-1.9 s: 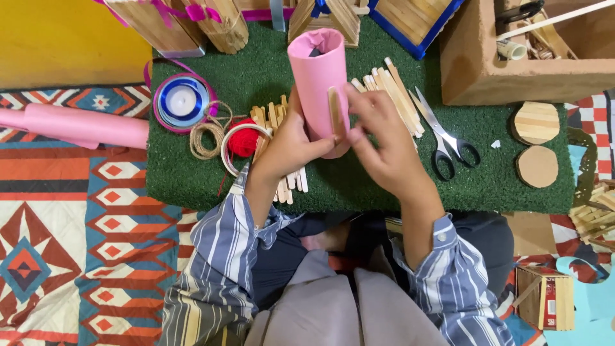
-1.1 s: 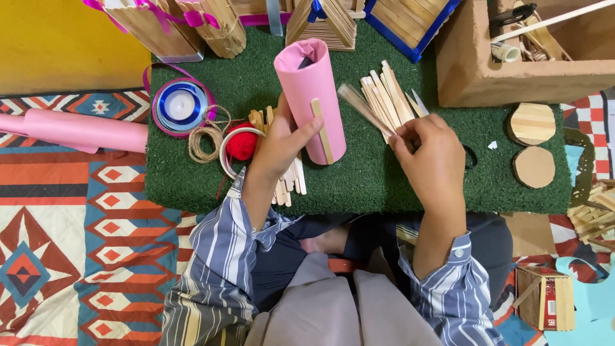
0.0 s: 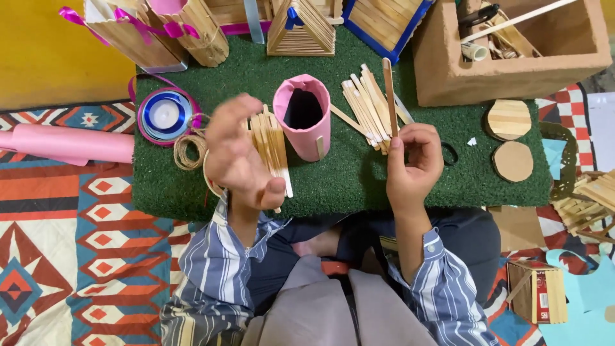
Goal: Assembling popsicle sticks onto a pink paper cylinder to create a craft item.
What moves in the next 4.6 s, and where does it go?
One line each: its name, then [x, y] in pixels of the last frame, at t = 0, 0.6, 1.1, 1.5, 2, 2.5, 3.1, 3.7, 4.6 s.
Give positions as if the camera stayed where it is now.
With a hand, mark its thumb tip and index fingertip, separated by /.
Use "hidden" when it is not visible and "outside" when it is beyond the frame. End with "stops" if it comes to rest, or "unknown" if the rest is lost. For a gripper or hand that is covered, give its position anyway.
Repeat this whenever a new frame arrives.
wooden popsicle stick: [390, 100] [390, 101] [364, 115] [379, 144] [376, 155] stops
left hand: [291, 188]/[245, 145] [141, 90]/[140, 65] [375, 136]/[361, 107] [381, 161]/[384, 141] [376, 169]/[383, 140] [378, 166]/[385, 141] [378, 159]/[384, 140] stops
right hand: [397, 134]/[400, 141] [394, 141]/[399, 140] [376, 151]/[390, 139] [395, 135]/[398, 130] [387, 135]/[392, 129] [385, 136]/[393, 134] [385, 136]/[389, 133] stops

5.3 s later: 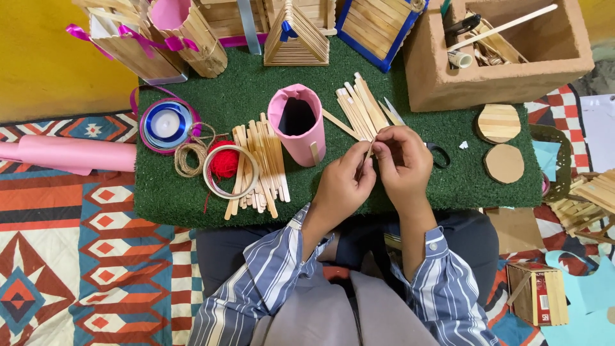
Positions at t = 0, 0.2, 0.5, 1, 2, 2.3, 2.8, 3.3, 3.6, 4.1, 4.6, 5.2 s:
wooden popsicle stick: [365, 161] [365, 160] [364, 160] [365, 161] [365, 161] [368, 161] [366, 156] [369, 153] [368, 133] [365, 132] [376, 130] [377, 129]
left hand: [368, 162]/[375, 146] [369, 162]/[374, 146] [370, 161]/[374, 145] [369, 161]/[375, 145] [370, 162]/[376, 145] [372, 163]/[378, 147] [369, 155]/[366, 137] [370, 153]/[360, 133] [378, 157]/[374, 155] [376, 151]/[375, 152] [373, 153]/[373, 153] [371, 154]/[374, 152]
right hand: [374, 140]/[378, 140] [372, 142]/[377, 140] [371, 141]/[375, 140] [375, 140]/[384, 139] [374, 140]/[378, 143] [381, 137]/[381, 140] [420, 140]/[414, 145] [421, 168]/[425, 168] [378, 166]/[381, 163] [379, 157]/[376, 161] stops

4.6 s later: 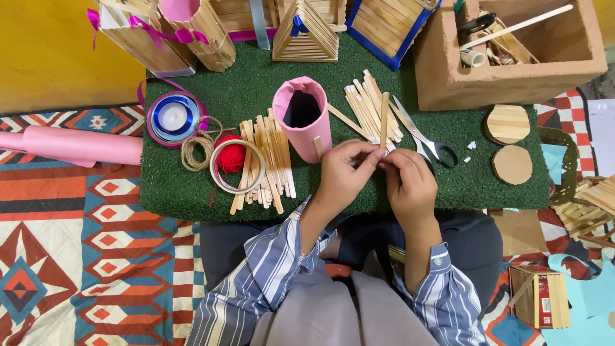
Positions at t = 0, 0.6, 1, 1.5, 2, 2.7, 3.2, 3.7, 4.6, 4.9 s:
wooden popsicle stick: [384, 127] [385, 126] [384, 125] [382, 125] [379, 124] [384, 127] [389, 133] [387, 154] [398, 128] [336, 147]
left hand: [380, 151]/[381, 150] [378, 151]/[382, 149] [378, 151]/[381, 150] [377, 150]/[380, 150] [376, 150]/[378, 150] [382, 155]/[383, 152] [379, 161]/[382, 153] [384, 162]/[388, 159] [325, 135]/[296, 86] [290, 138]/[280, 96]
right hand: [383, 156]/[385, 157] [386, 154]/[384, 159] [385, 154]/[383, 158] [387, 153]/[382, 158] [386, 156]/[388, 160] [393, 155]/[383, 160] [477, 161]/[476, 144] [382, 155]/[396, 152] [399, 133]/[395, 136] [340, 151]/[339, 152]

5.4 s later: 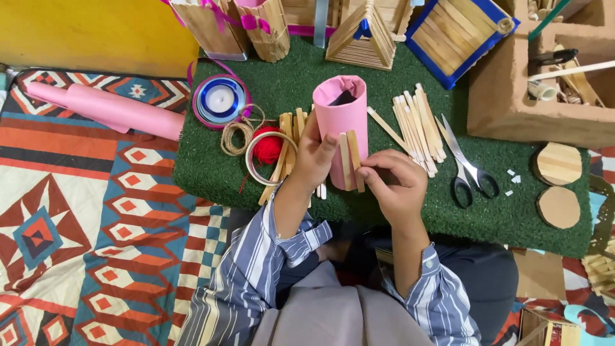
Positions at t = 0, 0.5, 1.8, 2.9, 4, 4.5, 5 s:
left hand: [333, 139]/[333, 102] [335, 139]/[335, 102] [355, 144]/[343, 111] [354, 141]/[342, 113] [361, 147]/[346, 114] stops
right hand: [359, 168]/[363, 164] [358, 169]/[364, 167] [361, 166]/[364, 166] [357, 171]/[362, 159] [353, 176]/[359, 154] [349, 178]/[356, 155] [350, 175]/[349, 157]

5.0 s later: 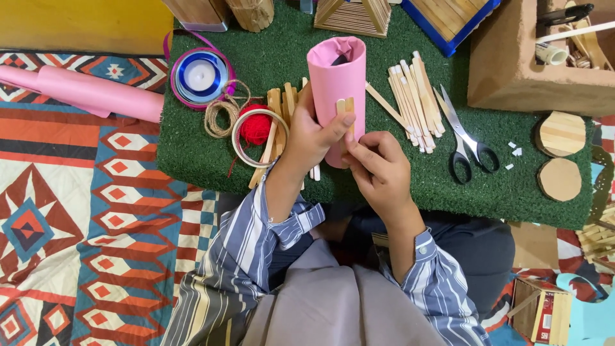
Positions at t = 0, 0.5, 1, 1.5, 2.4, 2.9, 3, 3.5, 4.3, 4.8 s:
pink paper cylinder: [338, 98] [340, 101] [339, 101] [332, 102] [370, 105] [360, 100] stops
wooden popsicle stick: [350, 130] [350, 133] [348, 133] [351, 136] [361, 134] [367, 133] stops
wooden popsicle stick: [388, 107] [388, 107] [388, 107] [388, 107] [445, 108] [438, 124] [438, 131] [405, 159] stops
left hand: [354, 120]/[339, 85] [349, 119]/[335, 82] [349, 119]/[335, 80] [356, 142]/[326, 72] [365, 149]/[335, 150] [457, 173]/[450, 131] [450, 154]/[428, 105] [410, 155]/[415, 144] [409, 154]/[415, 149] [408, 156]/[414, 150]
right hand: [343, 152]/[340, 133] [348, 151]/[352, 129] [348, 151]/[347, 130] [367, 149]/[371, 131] [427, 146]/[438, 137] [420, 159]/[430, 150] [415, 165]/[424, 155] [422, 146]/[425, 141] [418, 143]/[418, 142] [418, 147]/[422, 144]

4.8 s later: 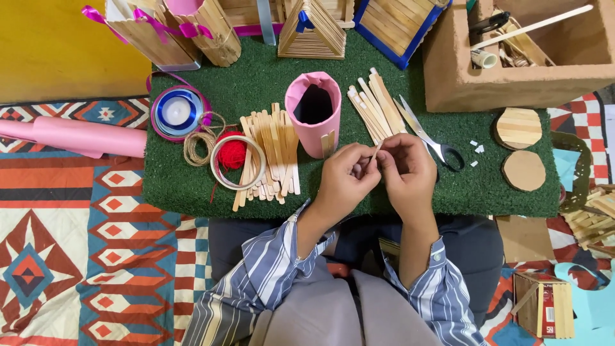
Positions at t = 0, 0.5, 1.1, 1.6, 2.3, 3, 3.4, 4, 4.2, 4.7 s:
wooden popsicle stick: [370, 165] [369, 166] [375, 172] [379, 175] [382, 182] [384, 183] [385, 183] [383, 184] [383, 184] [388, 182]
left hand: [372, 161]/[377, 155] [372, 161]/[375, 155] [381, 166]/[387, 159] [385, 166]/[390, 157] [387, 177]/[388, 163] [390, 179]/[394, 172] [390, 179]/[394, 172] [390, 180]/[394, 172] [389, 180]/[393, 173] [389, 180]/[396, 178]
right hand: [382, 152]/[386, 149] [379, 152]/[380, 149] [391, 145]/[389, 149] [402, 153]/[396, 157] [467, 159]/[458, 164] [412, 159]/[412, 154] [411, 158]/[407, 165] [405, 157]/[404, 160] [403, 156]/[403, 158] [406, 162]/[405, 164]

